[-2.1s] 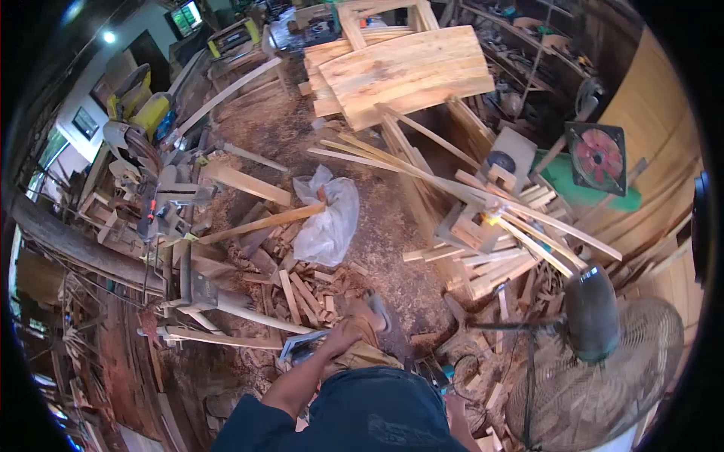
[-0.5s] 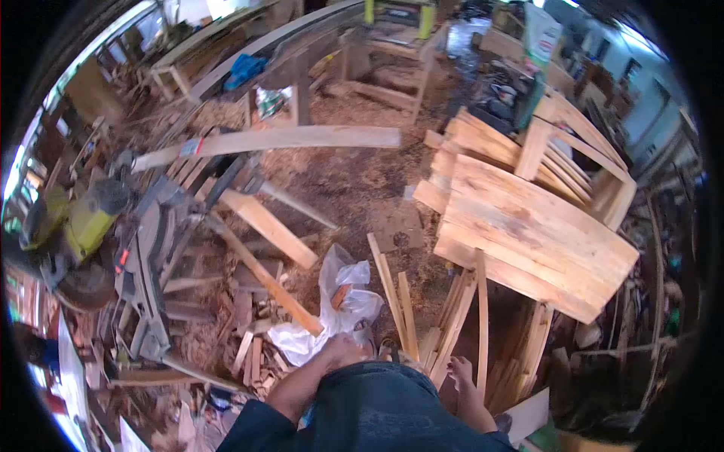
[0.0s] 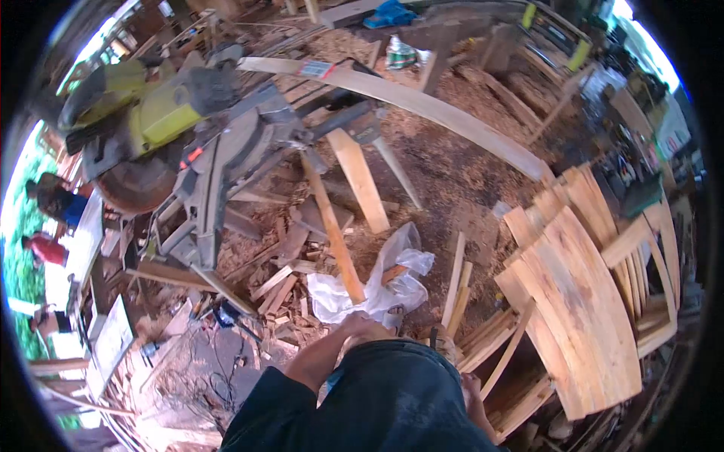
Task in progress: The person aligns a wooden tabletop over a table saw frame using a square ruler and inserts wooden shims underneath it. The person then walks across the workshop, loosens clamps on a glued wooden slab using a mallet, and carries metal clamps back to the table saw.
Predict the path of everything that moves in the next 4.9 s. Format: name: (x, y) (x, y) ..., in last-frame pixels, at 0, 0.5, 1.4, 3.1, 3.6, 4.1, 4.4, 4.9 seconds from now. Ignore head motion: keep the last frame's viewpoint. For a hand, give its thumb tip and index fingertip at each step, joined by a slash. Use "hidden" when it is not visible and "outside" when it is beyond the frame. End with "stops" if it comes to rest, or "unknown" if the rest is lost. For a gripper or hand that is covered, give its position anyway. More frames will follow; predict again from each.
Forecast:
left hand: (375, 322)/(369, 320) (381, 309)/(376, 303) (446, 251)/(444, 251) (535, 172)/(522, 180) (468, 46)/(458, 57) (392, 15)/(383, 23) outside/(350, 8) (305, 1)/(303, 5)
right hand: (462, 374)/(461, 373) (465, 342)/(464, 343) (515, 258)/(515, 261) (510, 148)/(511, 152) (461, 83)/(461, 85) (403, 36)/(402, 38) (361, 3)/(360, 5) (334, 3)/(334, 3)

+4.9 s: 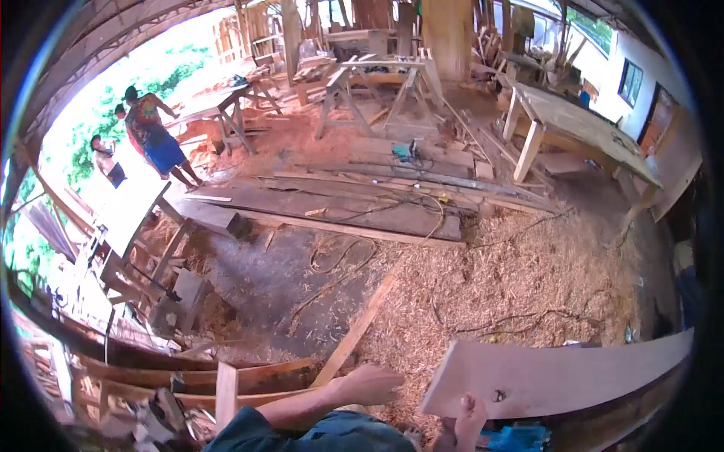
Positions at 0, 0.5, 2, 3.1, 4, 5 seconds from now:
left hand: (398, 395)/(395, 386) (385, 304)/(391, 303) (534, 136)/(533, 138) (486, 112)/(481, 115) (482, 72)/(479, 74) (492, 65)/(491, 67)
right hand: (464, 400)/(467, 396) (439, 317)/(443, 313) (552, 160)/(554, 161) (529, 90)/(529, 90) (500, 72)/(501, 74) (519, 76)/(521, 77)

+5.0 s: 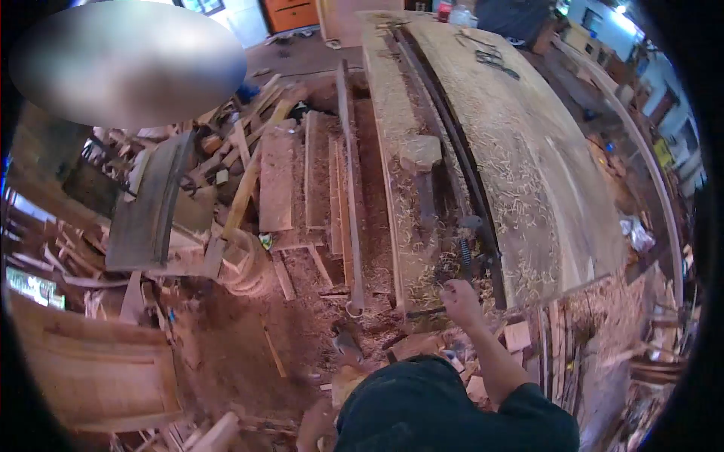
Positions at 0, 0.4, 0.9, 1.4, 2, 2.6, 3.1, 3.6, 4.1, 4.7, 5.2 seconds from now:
wooden mallet: (422, 169) (422, 169) (422, 169) (422, 169) (414, 164) (374, 174) (400, 187) (442, 169) (494, 163) (503, 200) (503, 200)
long metal clamp bar: (442, 153) (442, 153) (442, 153) (442, 153) (439, 145) (440, 185) (442, 199) (447, 221) (443, 178) stops
left hand: (338, 406)/(328, 401) (256, 349)/(253, 345) (257, 364)/(257, 370) (362, 252)/(357, 254) (414, 203)/(402, 197) (384, 214)/(381, 213) (406, 231)/(401, 225) (446, 213)/(439, 210) (520, 190)/(506, 190) (343, 238)/(336, 239) (295, 289)/(293, 297)
right hand: (444, 293)/(448, 287) (429, 308)/(438, 301) (423, 313)/(434, 302) (464, 283)/(479, 275) (463, 280)/(472, 273) (457, 362)/(467, 350) (455, 364)/(467, 355) (454, 360)/(463, 358) (450, 360)/(460, 357) (485, 326)/(493, 318) (449, 225)/(462, 216)

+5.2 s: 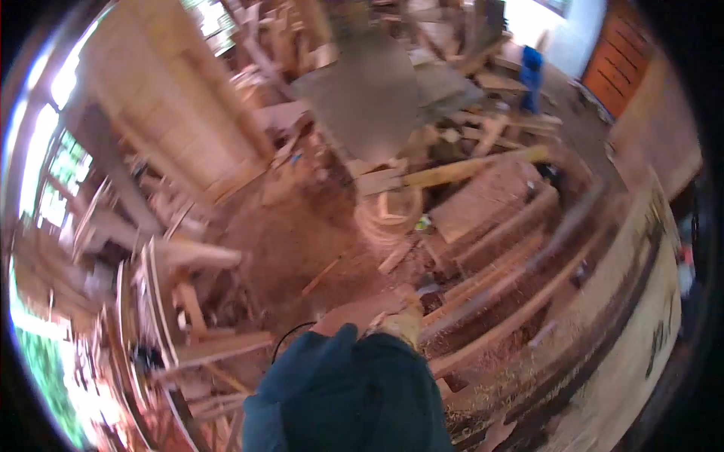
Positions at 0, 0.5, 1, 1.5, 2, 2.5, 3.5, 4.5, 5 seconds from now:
long metal clamp bar: (545, 376) (545, 376) (545, 376) (545, 376) (545, 376) (545, 376) (545, 376) (523, 392) (434, 408)
small metal sliding clamp jaw: hidden hidden hidden hidden hidden hidden (233, 390) (408, 388) (458, 414)
left hand: (403, 310)/(393, 306) (357, 327)/(355, 326) (287, 309)/(290, 307) (201, 327)/(210, 331) (158, 326)/(156, 341) (160, 325)/(164, 340) (244, 401)/(242, 397) (429, 395)/(424, 399) (470, 418)/(465, 417)
right hand: (508, 413)/(518, 418) (462, 344)/(476, 339) (339, 280)/(348, 275) (258, 218)/(262, 216) (140, 295)/(139, 295) (172, 341)/(171, 343) (223, 385)/(227, 397) (469, 437)/(468, 438) outside

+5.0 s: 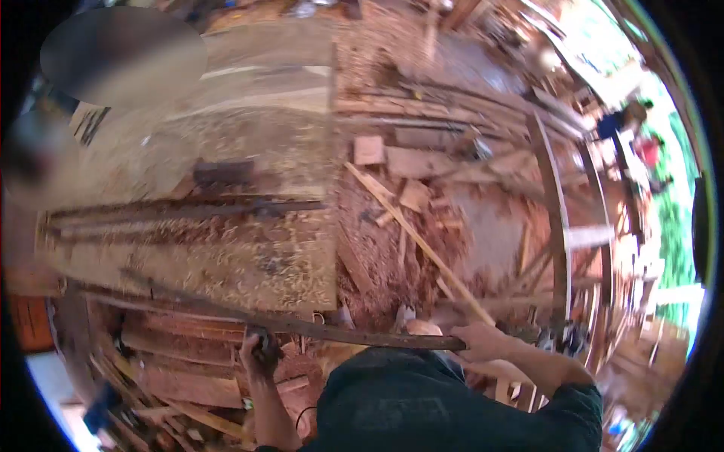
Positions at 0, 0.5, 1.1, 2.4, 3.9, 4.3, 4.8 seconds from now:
long metal clamp bar: (294, 325) (337, 249) (475, 88) (505, 18) (513, 21) (513, 14) (518, 16)
small metal sliding clamp jaw: (264, 345) (357, 275) (515, 130) (479, 2) (491, 6) (495, 7) (506, 10)
left hand: (252, 335)/(258, 330) (345, 244)/(350, 216) (521, 134)/(518, 124) (488, 11)/(487, 11) (491, 5)/(492, 6) (496, 7)/(497, 8) (508, 11)/(509, 13)
right hand: (454, 354)/(451, 339) (502, 348)/(499, 338) (539, 225)/(529, 230) (521, 66)/(519, 70) (516, 30)/(515, 31) (517, 22)/(516, 25) (524, 22)/(523, 24)

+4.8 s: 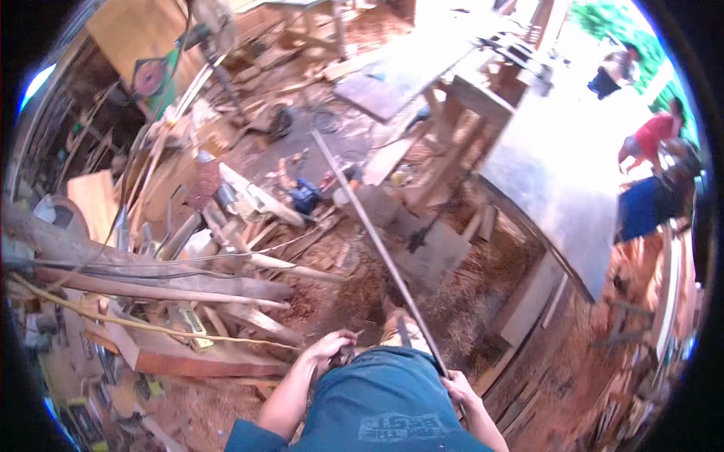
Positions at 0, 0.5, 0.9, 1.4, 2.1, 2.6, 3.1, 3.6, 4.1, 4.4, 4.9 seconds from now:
long metal clamp bar: (382, 251) (368, 160) (329, 129) (304, 79) (292, 57) (294, 34) (322, 1) outside outside outside outside
small metal sliding clamp jaw: (340, 355) (343, 257) (238, 106) (219, 114) (202, 87) (260, 30) (297, 10) outside outside outside outside
left hand: (348, 343)/(355, 340) (344, 244)/(345, 243) (233, 99)/(234, 103) (217, 110)/(215, 110) (204, 81)/(207, 90) (260, 26)/(262, 34) (295, 4)/(300, 14) outside outside outside outside
right hand: (440, 381)/(439, 382) (444, 270)/(448, 279) (407, 206)/(413, 216) (361, 108)/(371, 115) (332, 65)/(338, 63) (314, 32)/(321, 41) (328, 7)/(333, 16) outside/(353, 1) outside outside outside

